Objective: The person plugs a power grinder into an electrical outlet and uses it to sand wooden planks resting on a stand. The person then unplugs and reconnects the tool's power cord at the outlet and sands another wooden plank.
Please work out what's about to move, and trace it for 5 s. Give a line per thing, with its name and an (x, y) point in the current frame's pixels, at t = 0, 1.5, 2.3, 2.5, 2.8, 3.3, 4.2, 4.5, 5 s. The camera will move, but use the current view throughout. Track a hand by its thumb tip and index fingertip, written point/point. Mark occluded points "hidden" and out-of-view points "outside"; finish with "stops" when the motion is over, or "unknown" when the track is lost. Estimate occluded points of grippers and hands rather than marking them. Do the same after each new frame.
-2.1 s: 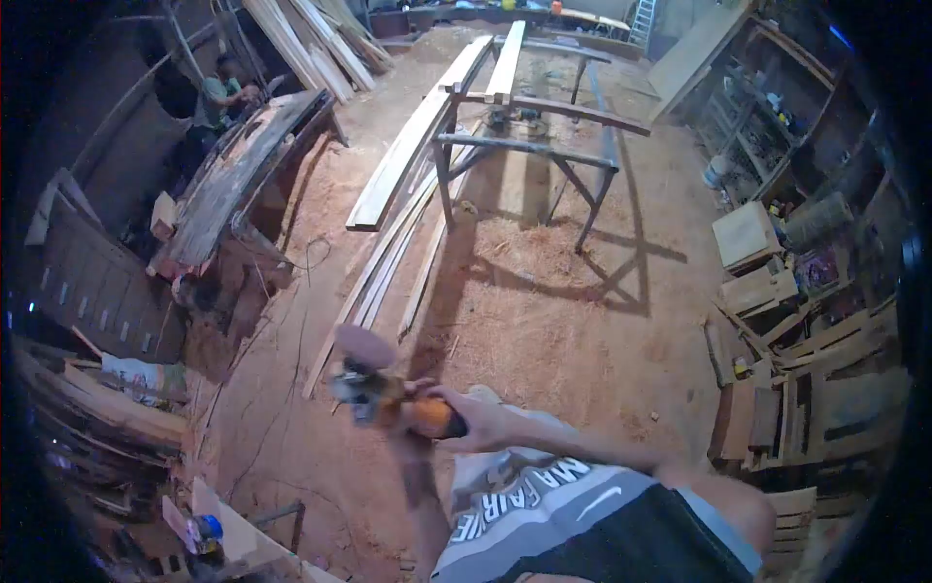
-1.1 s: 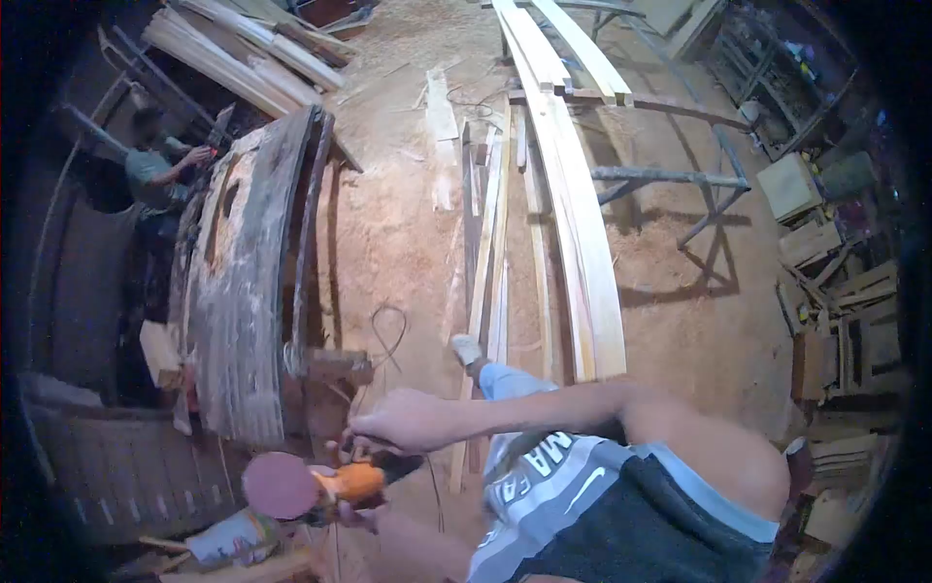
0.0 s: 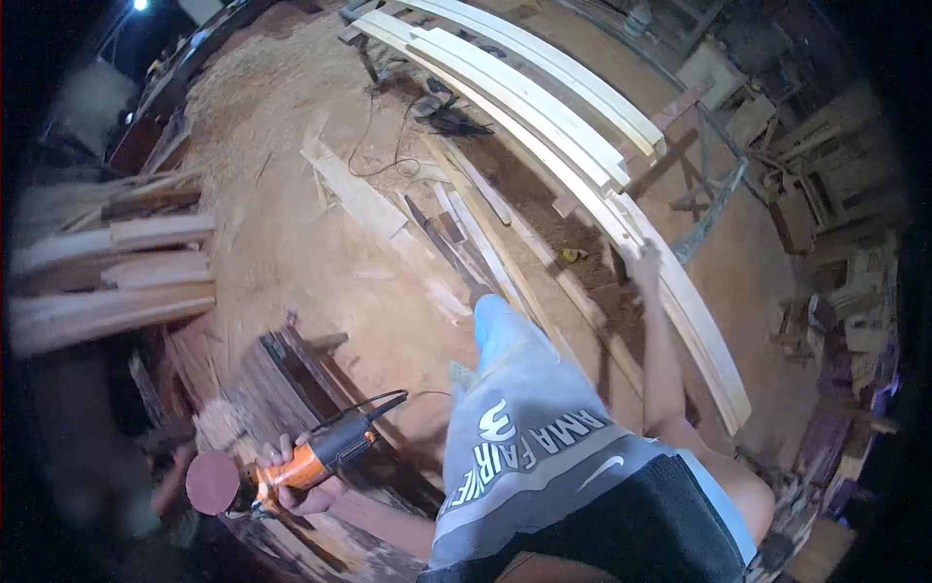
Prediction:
orange and black angle grinder with power cord: (296, 468) (264, 67) (146, 12) hidden hidden hidden hidden (42, 216) (58, 183)
bunch of pale notched wooden planks: (568, 157) (481, 82) (746, 234) stops
left hand: (283, 491)/(266, 459) (247, 57)/(261, 53) (130, 26)/(142, 17) (81, 89)/(89, 77) (54, 218)/(55, 203) (71, 303)/(65, 283) unknown
right hand: (620, 246)/(646, 242) (667, 328)/(655, 321) (441, 94)/(460, 100) (197, 131)/(192, 126) (210, 189)/(231, 212) (183, 143)/(185, 146) (337, 56)/(337, 53) (360, 14)/(367, 19) (310, 13)/(314, 14)

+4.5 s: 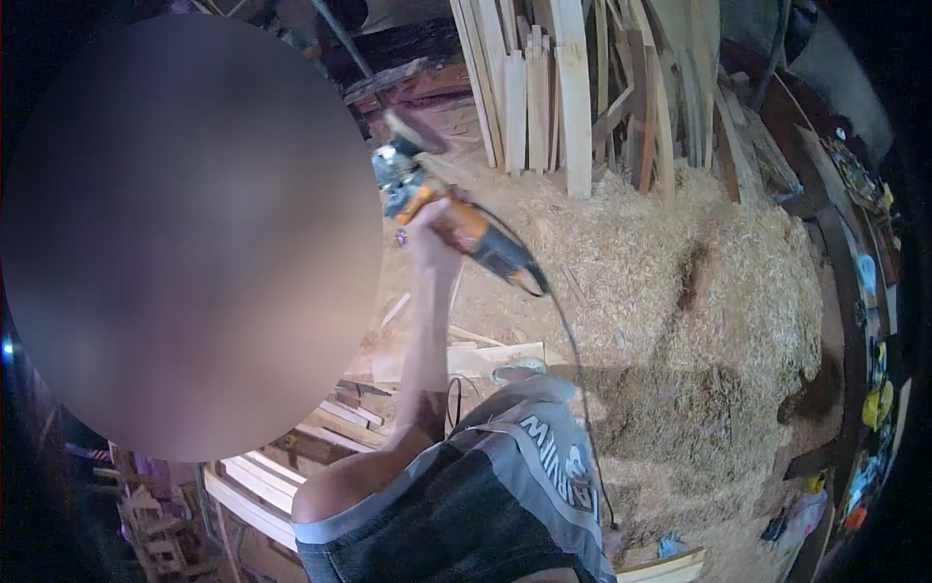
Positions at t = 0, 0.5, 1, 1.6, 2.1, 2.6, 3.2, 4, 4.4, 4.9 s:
orange and black angle grinder with power cord: (451, 222) (419, 278) (562, 260) (630, 269) (572, 346) (510, 312) (485, 297) (584, 218) (665, 220) (744, 232)
small red-handled tool: hidden hidden hidden hidden hidden (343, 30) (343, 30) (533, 137) (632, 228) (710, 376)
left hand: (441, 205)/(444, 185) (417, 268)/(411, 252) (570, 250)/(566, 238) (639, 255)/(635, 250) (586, 336)/(586, 328) (501, 305)/(495, 298) (470, 286)/(464, 292) (575, 227)/(570, 227) (681, 228)/(670, 235) (754, 232)/(750, 238)
right hand: (624, 510)/(624, 511) (671, 481)/(677, 482) (725, 524)/(736, 529) (758, 508)/(771, 503) (649, 353)/(647, 344) (493, 272)/(488, 288) (438, 163)/(439, 167) (386, 132)/(382, 137) (585, 260)/(586, 268) (680, 401)/(673, 401)

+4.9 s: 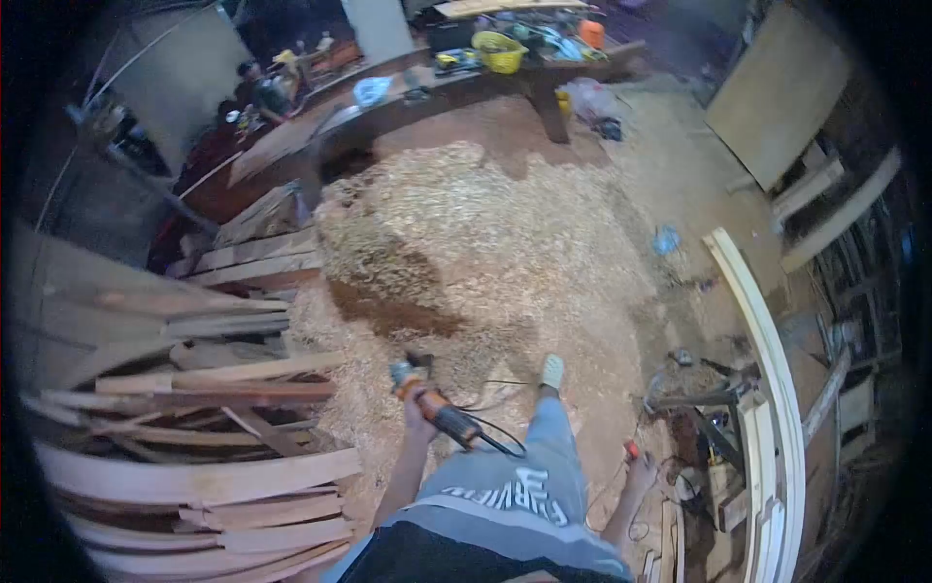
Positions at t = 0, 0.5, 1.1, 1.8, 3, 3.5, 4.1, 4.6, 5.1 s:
orange and black angle grinder with power cord: (430, 402) (463, 331) (470, 204) (543, 169) (597, 267) (597, 300) (608, 301) (624, 296) (685, 274)
small red-handled tool: (632, 449) (603, 211) hidden hidden hidden hidden hidden hidden hidden
left hand: (425, 385)/(432, 385) (447, 316)/(456, 319) (457, 191)/(465, 199) (549, 157)/(550, 165) (602, 260)/(599, 263) (602, 296)/(594, 301) (613, 297)/(604, 301) (632, 297)/(625, 294) (688, 258)/(695, 281)
right hand: (642, 449)/(639, 450) (600, 239)/(603, 249) (533, 59)/(534, 63) (585, 169)/(580, 186) (699, 345)/(708, 346) (700, 333)/(703, 335) (695, 335)/(699, 339) (683, 329)/(685, 328) (695, 292)/(679, 290)

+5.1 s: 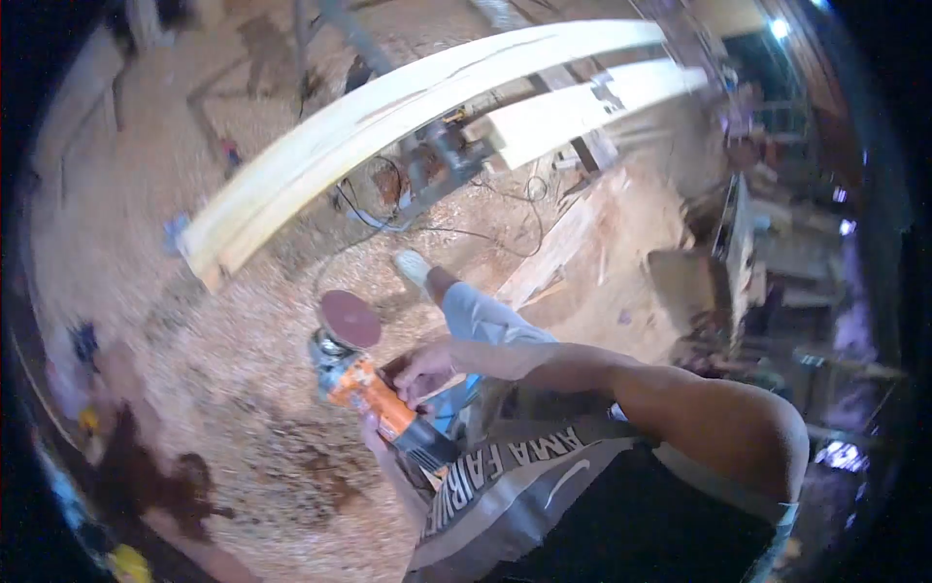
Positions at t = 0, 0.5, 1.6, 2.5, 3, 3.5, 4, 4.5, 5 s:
orange and black angle grinder with power cord: (380, 401) (620, 270) (704, 183) (673, 132) (640, 133) (646, 131) (664, 119) (677, 113) (665, 113)
left hand: (363, 410)/(384, 381) (606, 317)/(600, 313) (654, 135)/(642, 118) (562, 98)/(548, 83) (568, 97)/(554, 89) (561, 99)/(548, 90) (548, 102)/(539, 94) (540, 95)/(529, 83) (540, 86)/(528, 94)
right hand: (394, 372)/(390, 389) (637, 259)/(604, 252) (717, 177)/(704, 172) (673, 136)/(670, 130) (644, 142)/(644, 123) (650, 138)/(645, 128) (663, 125)/(664, 114) stops

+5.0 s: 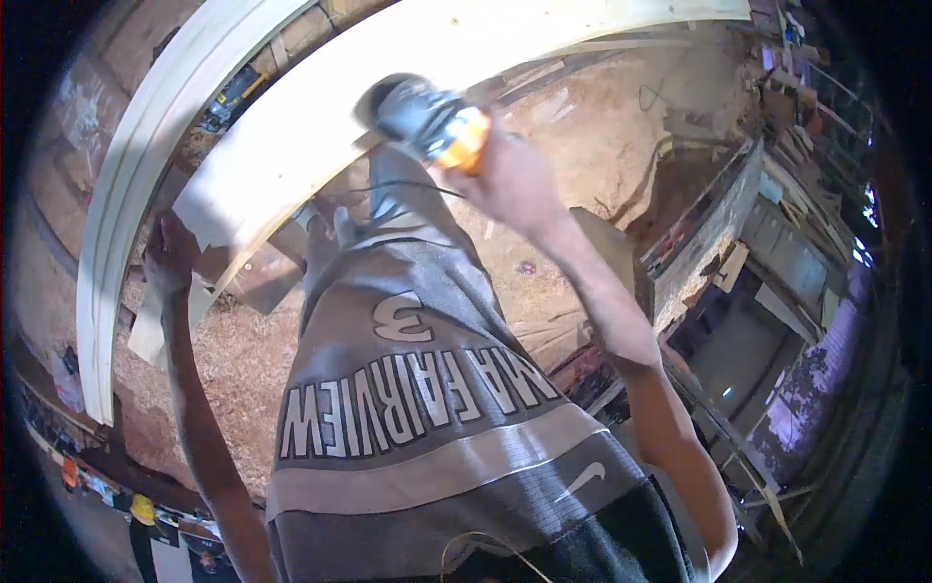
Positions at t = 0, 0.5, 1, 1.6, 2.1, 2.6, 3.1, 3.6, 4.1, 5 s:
orange and black angle grinder with power cord: (459, 141) (596, 105) (515, 122) (626, 81) (537, 78) (682, 85) (634, 176) (620, 176) (629, 153) (316, 157)
bunch of pale notched wooden planks: (364, 87) (360, 91) (391, 49) (382, 58) (374, 67) (363, 56) (383, 47) (366, 62) (393, 39) (364, 45)
left hand: (167, 220)/(174, 216) (149, 263)/(157, 269) (140, 284)/(137, 276) (137, 295)/(144, 295) (128, 292)/(137, 294) (282, 180)/(234, 97) (293, 170)/(284, 74) (256, 178)/(255, 112) (232, 160)/(215, 122) (177, 254)/(159, 224)
right hand: (449, 171)/(483, 126) (563, 118)/(588, 102) (504, 152)/(537, 104) (600, 96)/(623, 81) (525, 105)/(559, 63) (667, 72)/(666, 69) (631, 158)/(632, 154) (617, 158)/(612, 154) (625, 134)/(617, 130) (327, 183)/(366, 117)

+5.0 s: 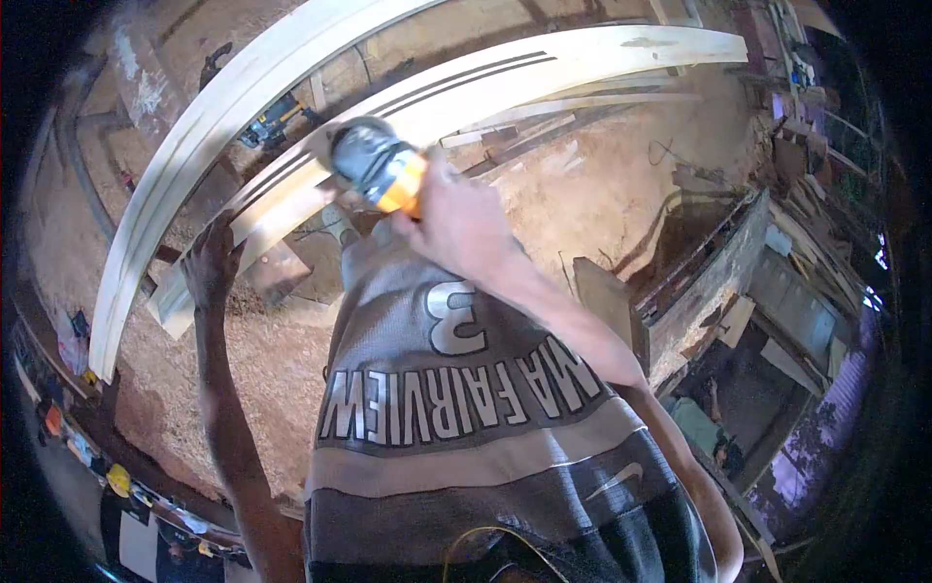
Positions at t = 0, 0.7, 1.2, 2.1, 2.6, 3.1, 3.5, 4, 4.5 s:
orange and black angle grinder with power cord: (399, 185) (602, 119) (433, 166) (504, 125) (670, 116) (565, 96) (366, 164) (477, 128) (261, 247)
bunch of pale notched wooden planks: (437, 102) (431, 113) (433, 104) (423, 103) (430, 104) (405, 113) (432, 103) (342, 156) (351, 154)
left hand: (237, 242)/(228, 210) (235, 247)/(225, 218) (234, 251)/(225, 223) (229, 253)/(215, 229) (248, 239)/(234, 215) (239, 240)/(224, 205) (238, 240)/(224, 209) (235, 244)/(204, 234) (259, 216)/(230, 206)
right hand: (405, 207)/(441, 163) (576, 127)/(612, 120) (445, 193)/(484, 145) (501, 155)/(539, 134) (651, 111)/(660, 121) (544, 106)/(581, 104) (377, 195)/(415, 141) (452, 151)/(495, 123) (262, 271)/(291, 220)

